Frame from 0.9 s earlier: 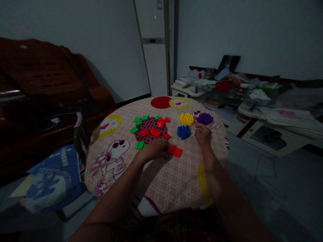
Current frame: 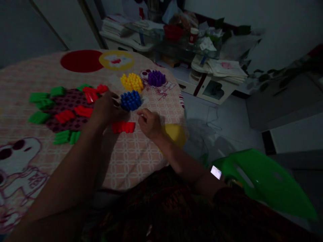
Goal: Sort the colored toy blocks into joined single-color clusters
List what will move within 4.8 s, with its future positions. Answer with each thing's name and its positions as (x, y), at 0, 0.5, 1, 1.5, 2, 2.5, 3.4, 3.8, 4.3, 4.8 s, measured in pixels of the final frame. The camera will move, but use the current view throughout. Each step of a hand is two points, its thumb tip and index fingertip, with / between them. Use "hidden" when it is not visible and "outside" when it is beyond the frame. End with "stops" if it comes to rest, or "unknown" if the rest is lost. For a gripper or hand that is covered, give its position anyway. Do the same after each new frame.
red toy block: (91, 97) (91, 97) (91, 97) (91, 97) (91, 96) (91, 96) (152, 88) (167, 92) stops
red toy block: (86, 112) (86, 112) (86, 112) (86, 112) (86, 112) (86, 112) (86, 112) (86, 112) (86, 112) (88, 106)
left hand: (126, 113)/(117, 99) (127, 111)/(116, 95) (130, 113)/(121, 98) (133, 113)/(125, 99) (107, 102)/(101, 88) (97, 99)/(95, 93) (116, 91)/(119, 81) (56, 100)/(57, 95) (73, 108)/(74, 109) (97, 109)/(93, 103)
right hand: (140, 117)/(136, 115) (132, 124)/(131, 122) (143, 113)/(143, 103) (137, 108)/(133, 97) (146, 104)/(147, 95) (145, 99)/(145, 94) (151, 93)/(152, 90) (166, 96)/(167, 95) (172, 97)/(174, 91) (168, 93)/(168, 87)

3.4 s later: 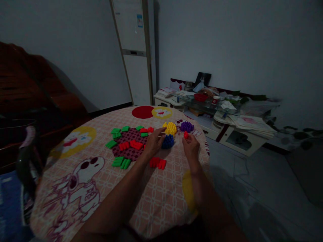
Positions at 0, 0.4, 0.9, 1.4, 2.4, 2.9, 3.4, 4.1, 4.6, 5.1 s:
red toy block: (186, 135) (195, 138) (195, 139) (195, 139) hidden hidden hidden hidden hidden hidden
red toy block: (138, 146) (138, 146) (138, 146) (141, 142) (186, 137) (196, 137) (196, 138) hidden hidden hidden
red toy block: (150, 130) (150, 130) (150, 130) (150, 130) (150, 130) (150, 130) (150, 130) (156, 126) (160, 123) (190, 136)
left hand: (163, 136)/(166, 129) (127, 136)/(128, 132) (132, 141)/(131, 142) (144, 144)/(143, 139) (169, 145)/(171, 137) (164, 142)/(165, 137) (162, 143)/(164, 137) (151, 130)/(151, 128) (161, 126)/(160, 124) (188, 138)/(189, 136)
right hand: (184, 138)/(184, 136) (194, 141)/(194, 140) (198, 142)/(200, 137) (196, 140)/(197, 135) (191, 138)/(190, 141) (200, 136)/(201, 139) (202, 137)/(198, 136) stops

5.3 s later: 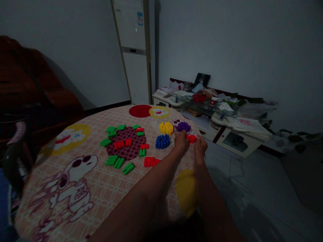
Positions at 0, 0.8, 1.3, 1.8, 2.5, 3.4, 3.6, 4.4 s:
red toy block: (119, 145) (119, 145) (120, 139) (122, 133) (187, 139) hidden hidden hidden
left hand: (187, 140)/(188, 138) (185, 142)/(186, 138) (132, 138)/(133, 133) (127, 135)/(125, 132) (187, 145)/(186, 138) (170, 138)/(172, 132) (139, 135)/(139, 132) (178, 142)/(179, 142)

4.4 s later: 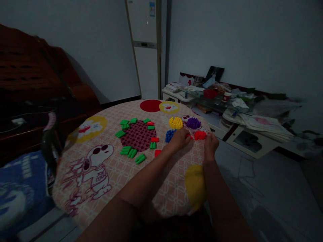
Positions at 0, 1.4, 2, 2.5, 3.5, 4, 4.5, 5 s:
red toy block: (157, 153) (160, 158) hidden hidden (191, 136) stops
red toy block: (155, 139) (155, 139) (155, 139) (155, 139) (155, 139) (157, 140) (170, 135) (198, 138)
left hand: (188, 137)/(188, 137) (163, 154)/(168, 151) (179, 142)/(184, 139) (207, 139)/(207, 137) (180, 131)/(182, 126) (154, 138)/(154, 138) (169, 137)/(168, 135) (181, 137)/(181, 134)

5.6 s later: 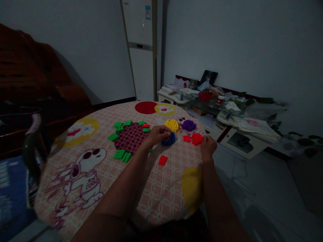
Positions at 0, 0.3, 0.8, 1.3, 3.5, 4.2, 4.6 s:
red toy block: (146, 126) (146, 126) (146, 126) (146, 126) (190, 144) (204, 147) (206, 143)
left hand: (172, 135)/(171, 134) (181, 140)/(183, 138) (187, 139)/(190, 138) (189, 139)/(195, 134) (188, 144)/(191, 146) stops
right hand: (205, 137)/(202, 140) (209, 138)/(204, 141) (207, 137)/(202, 141) (207, 137)/(202, 141) (202, 142)/(201, 142) (206, 147)/(204, 144) (202, 145)/(204, 142)

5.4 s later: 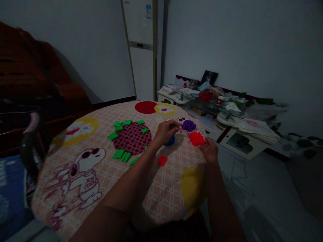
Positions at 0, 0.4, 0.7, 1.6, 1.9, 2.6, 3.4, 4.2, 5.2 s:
red toy block: (163, 161) (163, 161) (167, 159) (189, 138) (190, 137) hidden hidden hidden hidden
green toy block: (118, 126) (118, 126) (118, 126) (118, 126) (118, 126) (118, 126) (114, 126) (110, 136) (110, 136)
green toy block: (145, 130) (145, 130) (145, 130) (145, 130) (145, 130) (145, 130) (145, 130) (145, 130) (150, 144)
left hand: (176, 130)/(179, 128) (158, 141)/(160, 141) (166, 162)/(166, 160) (188, 141)/(190, 135) (187, 140)/(188, 140) (182, 139)/(185, 131) (117, 124)/(116, 119) (141, 130)/(142, 129) (154, 149)/(155, 144)
right hand: (198, 144)/(202, 138) (201, 145)/(205, 141) (203, 145)/(204, 141) (203, 146)/(204, 141) (203, 146)/(203, 142) (204, 147)/(204, 142) (180, 151)/(179, 153) stops

